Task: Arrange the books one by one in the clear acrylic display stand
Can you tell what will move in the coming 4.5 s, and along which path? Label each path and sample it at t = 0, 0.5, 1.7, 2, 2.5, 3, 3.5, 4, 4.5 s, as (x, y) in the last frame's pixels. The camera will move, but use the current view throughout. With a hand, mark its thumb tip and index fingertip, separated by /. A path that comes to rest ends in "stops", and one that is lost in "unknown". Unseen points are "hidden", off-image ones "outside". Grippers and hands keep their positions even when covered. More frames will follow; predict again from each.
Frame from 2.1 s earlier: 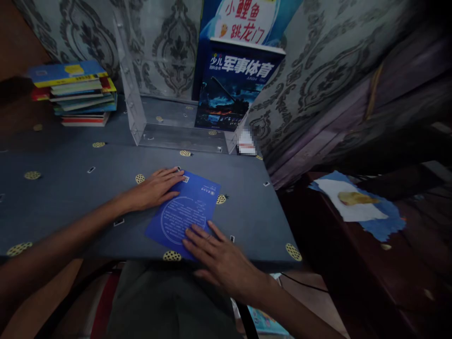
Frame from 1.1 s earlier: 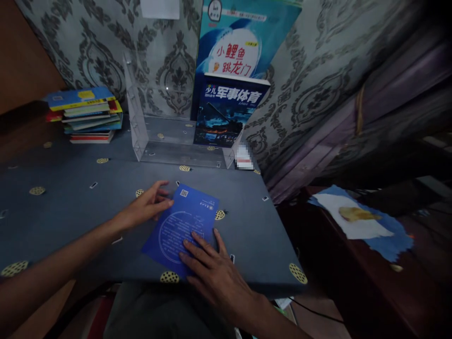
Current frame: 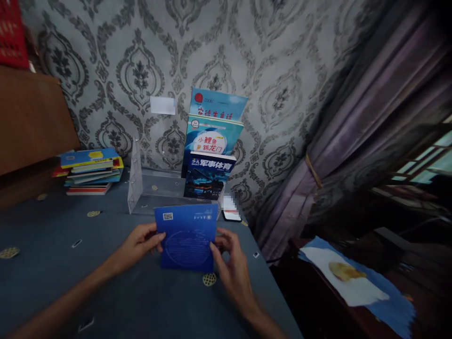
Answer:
dark blue book with QR code: (187, 237) (188, 239) (210, 183) (212, 173) (211, 175) (208, 172) stops
left hand: (169, 235)/(168, 242) (162, 240)/(159, 249) (186, 182)/(183, 189) (188, 174)/(190, 177) (189, 177)/(190, 182) (185, 179)/(186, 179) stops
right hand: (211, 243)/(213, 231) (207, 246)/(205, 255) (225, 187)/(221, 189) (227, 176)/(222, 175) (227, 178)/(223, 179) (224, 182)/(223, 184) (221, 185)/(221, 187) (223, 186)/(224, 184) (223, 185)/(223, 180)

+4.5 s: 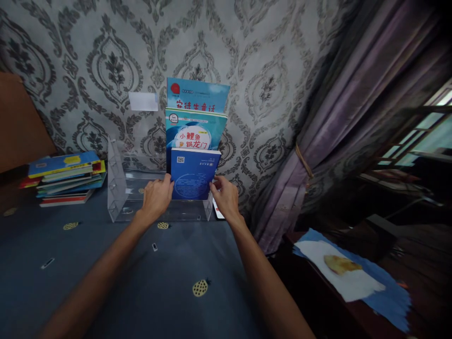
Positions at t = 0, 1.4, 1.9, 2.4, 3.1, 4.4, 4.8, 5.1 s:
light blue book with yellow heart: (65, 163) (65, 163) (66, 161) (66, 161) (61, 167) (67, 187) (69, 200) (71, 214)
left hand: (172, 183)/(169, 182) (135, 184)/(139, 182) (51, 179)/(54, 171) (37, 174)/(43, 171) (53, 181)/(60, 178) (80, 206)/(87, 189) (74, 217)/(89, 199) (73, 231)/(90, 212)
right hand: (211, 184)/(211, 178) (207, 177)/(209, 191) (133, 265)/(143, 271) (137, 261)/(144, 268) stops

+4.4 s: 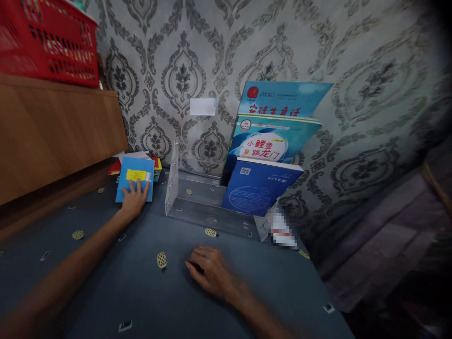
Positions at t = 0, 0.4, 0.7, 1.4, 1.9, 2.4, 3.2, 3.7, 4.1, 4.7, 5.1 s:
light blue book with yellow heart: (136, 179) (136, 190) (136, 202) (138, 227) (149, 246) (181, 274) (183, 277) (184, 276) (182, 276) (185, 282) (190, 286)
left hand: (143, 197)/(148, 183) (139, 206)/(149, 192) (137, 217)/(148, 203) (143, 203)/(142, 199) (143, 218)/(141, 212) (164, 249)/(151, 246) (168, 254)/(172, 239) (168, 254)/(173, 239) (167, 255)/(172, 242) (167, 264)/(161, 259) (175, 253)/(176, 252)
right hand: (188, 261)/(193, 272) (187, 262)/(193, 273) (187, 262)/(193, 272) (186, 262)/(192, 272) (195, 245)/(191, 248) (197, 246)/(193, 248) (191, 252)/(187, 248) (200, 276)/(195, 254) (205, 291)/(203, 262) (224, 273)/(213, 263) (217, 249)/(208, 244)

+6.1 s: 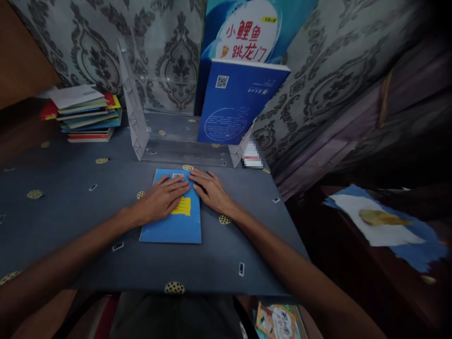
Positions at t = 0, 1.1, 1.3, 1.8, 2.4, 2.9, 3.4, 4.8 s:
light blue book with yellow heart: (173, 207) (172, 207) (172, 206) (172, 207) (180, 187) (177, 188) (180, 204) (180, 202)
left hand: (180, 196)/(192, 188) (159, 205)/(160, 190) (156, 206)/(155, 187) (161, 199)/(162, 190) (166, 181)/(169, 167) (161, 185)/(164, 177) (154, 202)/(165, 201) (187, 252)/(205, 248)
right hand: (193, 185)/(185, 177) (188, 242)/(185, 214) (187, 247)/(184, 212) (191, 242)/(186, 211) (197, 199)/(197, 184) (208, 185)/(200, 182) (208, 201)/(196, 200) (196, 192)/(194, 175)

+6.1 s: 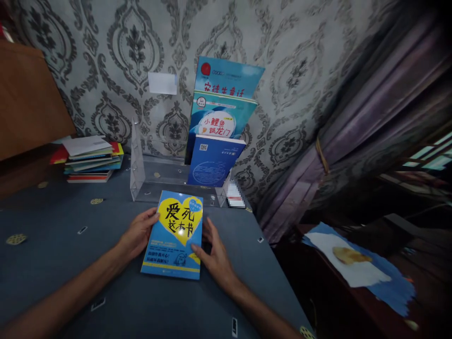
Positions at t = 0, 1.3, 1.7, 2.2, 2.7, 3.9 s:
light blue book with yellow heart: (175, 234) (184, 225) (171, 237) (172, 244) (179, 238) (185, 228)
left hand: (166, 215)/(168, 207) (175, 193)/(180, 202) (179, 205)/(179, 216) (181, 210)/(181, 222) (178, 210)/(182, 216) (180, 208)/(181, 205)
right hand: (192, 244)/(202, 218) (201, 221)/(195, 217) (207, 223)/(201, 225) (212, 226)/(201, 225) (191, 251)/(182, 238) (196, 241)/(185, 223)

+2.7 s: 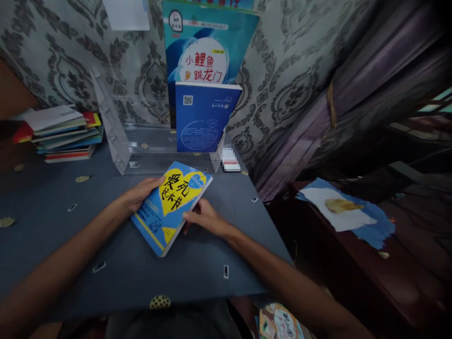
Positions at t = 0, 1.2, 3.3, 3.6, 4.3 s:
light blue book with yellow heart: (172, 205) (176, 196) (211, 91) (209, 102) (202, 118)
left hand: (169, 180)/(174, 185) (170, 177)/(171, 174) (189, 94)/(187, 98) (188, 107)/(184, 105) (180, 115)/(178, 115)
right hand: (180, 217)/(174, 205) (185, 207)/(176, 191) unknown

